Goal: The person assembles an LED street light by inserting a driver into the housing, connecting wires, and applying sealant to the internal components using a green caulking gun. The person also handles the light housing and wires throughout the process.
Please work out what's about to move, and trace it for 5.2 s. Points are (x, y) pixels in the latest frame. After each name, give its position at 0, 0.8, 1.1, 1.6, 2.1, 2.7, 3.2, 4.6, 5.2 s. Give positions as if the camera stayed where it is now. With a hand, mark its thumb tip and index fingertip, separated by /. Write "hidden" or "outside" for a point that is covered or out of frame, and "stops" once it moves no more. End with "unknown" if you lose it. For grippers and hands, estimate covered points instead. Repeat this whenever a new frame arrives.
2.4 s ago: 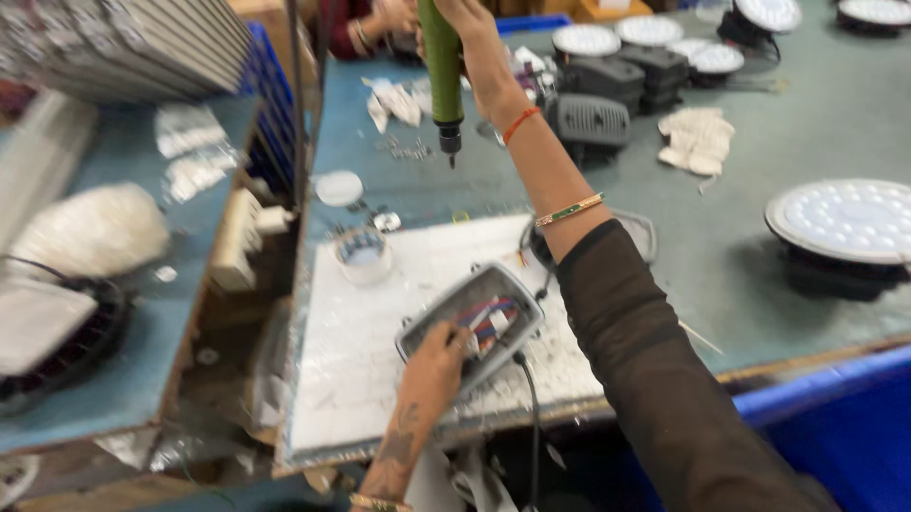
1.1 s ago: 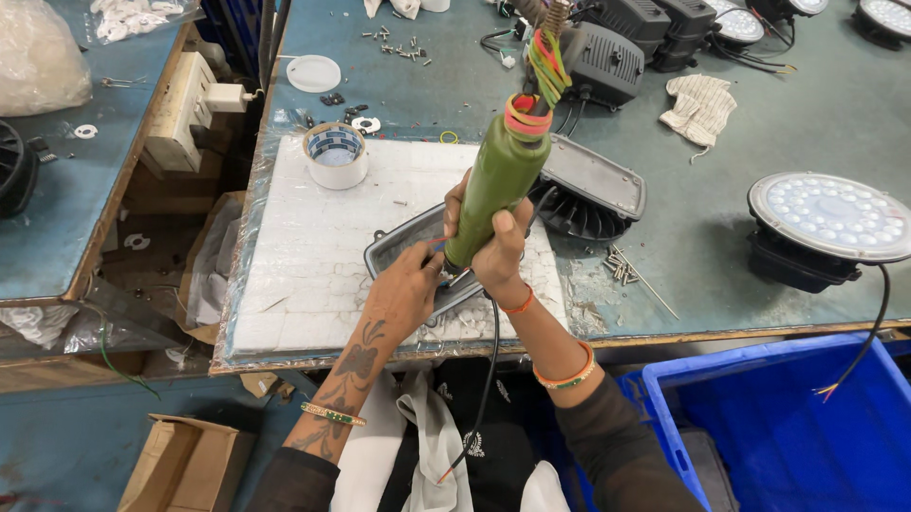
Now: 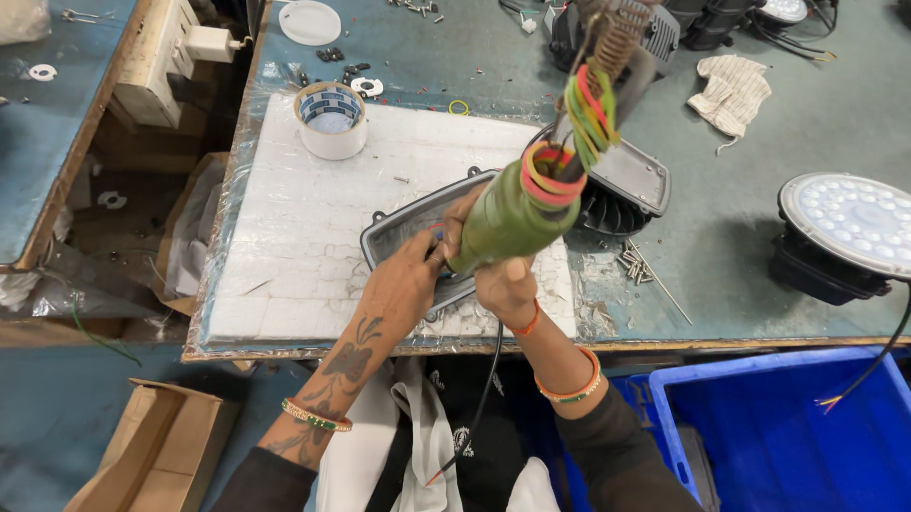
green electric screwdriver: (512, 216) (615, 41) outside stops
open gray driver housing with wiring: (427, 245) (444, 241) (435, 240) (439, 230) (436, 228) (453, 253) (448, 254) (438, 250) (436, 249)
left hand: (437, 269)/(445, 249) (437, 267)/(447, 240) (416, 261)/(434, 234) (413, 246)/(430, 226) (412, 242)/(429, 219) (429, 277)/(447, 248) (382, 244)/(360, 210) (374, 244)/(373, 226) (371, 242)/(371, 227)
right hand: (514, 261)/(470, 209) (581, 110)/(557, 86) (491, 244)/(490, 232) (461, 246)/(457, 243) (460, 233)/(457, 231) (507, 296)/(509, 292) (489, 313)/(507, 296) (491, 303)/(501, 288) (492, 298)/(498, 291)

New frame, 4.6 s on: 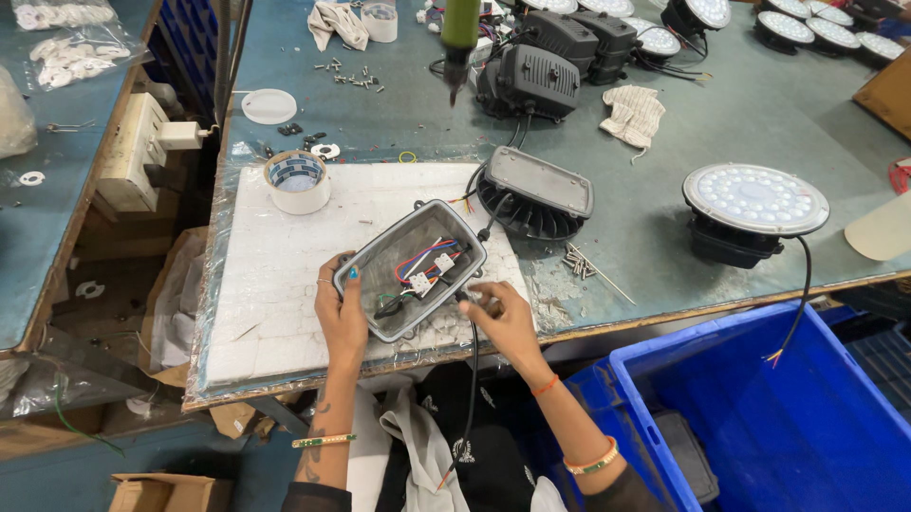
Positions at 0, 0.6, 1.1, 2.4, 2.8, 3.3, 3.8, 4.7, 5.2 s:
open gray driver housing with wiring: (410, 269) (408, 269) (404, 265) (402, 257) (404, 254) (405, 255) (399, 259) (383, 231) (374, 233)
black power cable: (474, 387) (472, 388) (467, 378) (498, 359) (517, 356) (515, 356) (507, 360) (389, 348) (389, 348)
left hand: (354, 271)/(351, 257) (351, 270)/(349, 258) (345, 268)/(344, 256) (344, 265)/(344, 260) (345, 264)/(346, 259) (345, 261)/(346, 256) (339, 270)/(340, 263) (323, 227)/(327, 232) (314, 228)/(326, 237)
right hand: (464, 309)/(470, 296) (464, 304)/(468, 299) (461, 341)/(481, 315) (471, 290)/(463, 283) (474, 285)/(474, 288) (469, 295)/(471, 287) (467, 302)/(475, 280) (556, 175)/(572, 161) (548, 173)/(567, 186)

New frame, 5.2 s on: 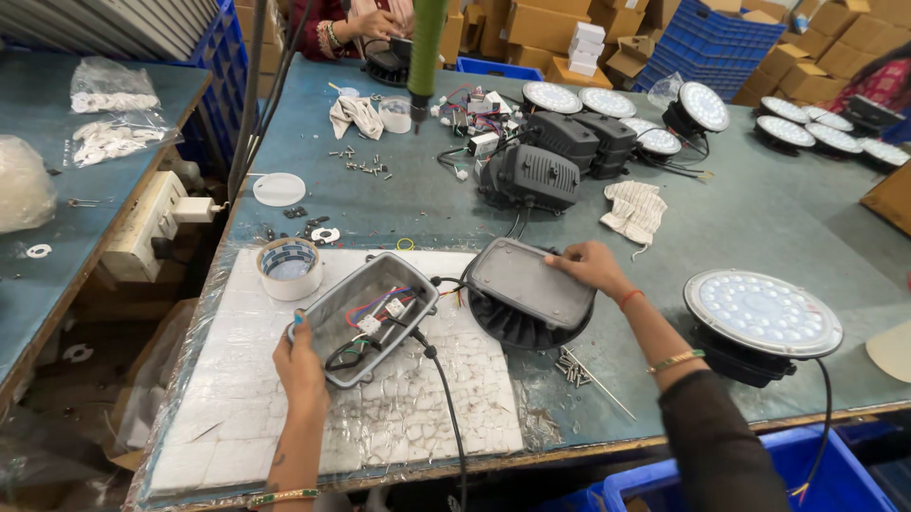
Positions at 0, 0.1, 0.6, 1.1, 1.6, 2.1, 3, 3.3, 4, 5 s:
open gray driver housing with wiring: (363, 319) (356, 318) (256, 348) (247, 348) (239, 351) (242, 343) (245, 337) (245, 337) (239, 338) (240, 344)
black finned lamp body with gray plate: (530, 290) (535, 285) (458, 353) (412, 378) (415, 365) stops
black power cable: (454, 420) (454, 420) (454, 420) (454, 420) (454, 420) (454, 420) (362, 433) (360, 454) (359, 451) (360, 460)
left hand: (300, 314)/(314, 320) (290, 319)/(304, 322) (157, 357)/(180, 348) (155, 367)/(168, 359) (154, 370)/(168, 359) (152, 361)/(167, 355) (151, 364)/(166, 352) (148, 359)/(176, 355) (142, 363)/(171, 353) (145, 369)/(172, 361)
right hand: (548, 261)/(568, 273) (557, 257)/(580, 269) (501, 344)/(511, 369) (463, 378)/(476, 383) (349, 283)/(344, 273) (339, 370)/(328, 349) outside outside outside outside

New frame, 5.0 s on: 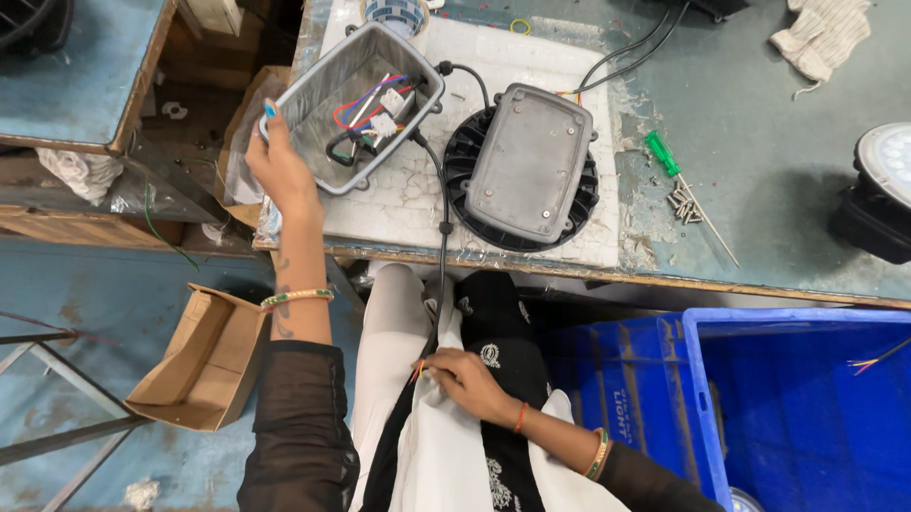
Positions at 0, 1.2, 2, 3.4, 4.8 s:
black power cable: (443, 253) (438, 229) (444, 264) (455, 247) (455, 247)
right hand: (438, 376)/(423, 372) (436, 162)/(436, 130) (419, 160)/(432, 137) (457, 73)/(451, 57) (435, 59)/(449, 90)

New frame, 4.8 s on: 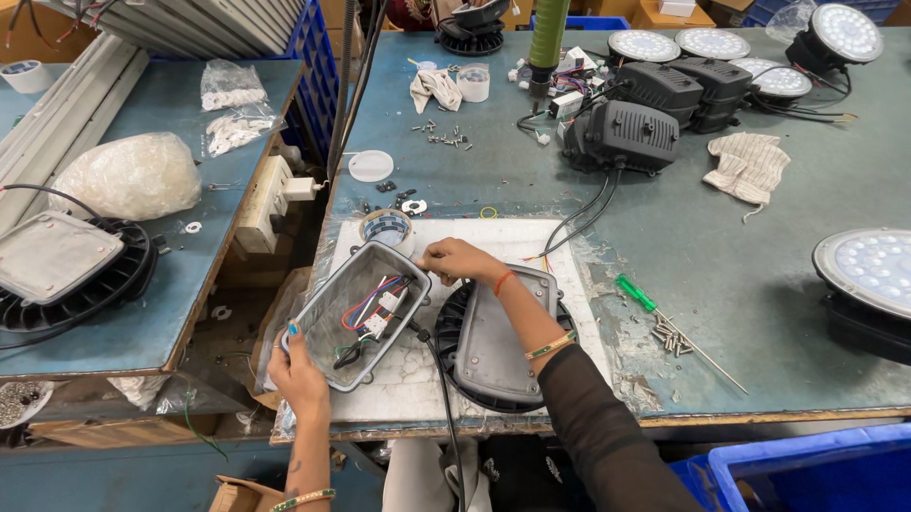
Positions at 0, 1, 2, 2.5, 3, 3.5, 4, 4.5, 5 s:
left hand: (292, 326)/(306, 327) (401, 290)/(402, 283) (402, 283)/(403, 276) (401, 282)/(400, 275) (397, 291)/(401, 280) (400, 287)/(403, 278) (400, 283)/(401, 275) (409, 284)/(397, 264) (434, 303)/(409, 273)
right hand: (413, 259)/(430, 276) (432, 261)/(424, 263) (416, 251)/(422, 263) (417, 252)/(423, 268) (428, 269)/(421, 262) (413, 254)/(427, 274) (410, 254)/(417, 269) (404, 260)/(416, 274) (403, 258)/(424, 270)

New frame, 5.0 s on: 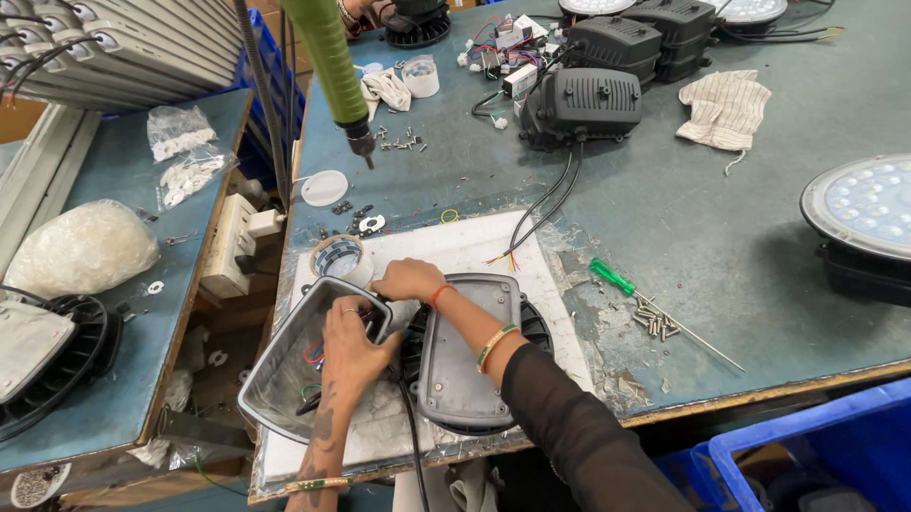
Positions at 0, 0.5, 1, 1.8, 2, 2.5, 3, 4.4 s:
open gray driver housing with wiring: (315, 357) (314, 362) (308, 366) (310, 372) (310, 369) (314, 357) (308, 364) (307, 375)
left hand: (399, 332)/(367, 307) (393, 330)/(363, 310) (391, 335)/(361, 313) (391, 339)/(359, 315) (393, 335)/(358, 316) stops
right hand: (369, 287)/(394, 295) (373, 296)/(385, 306) (368, 292)/(389, 305) (373, 301)/(379, 307) (370, 301)/(382, 308) (365, 301)/(370, 313) (365, 300)/(386, 313) (360, 285)/(365, 306)

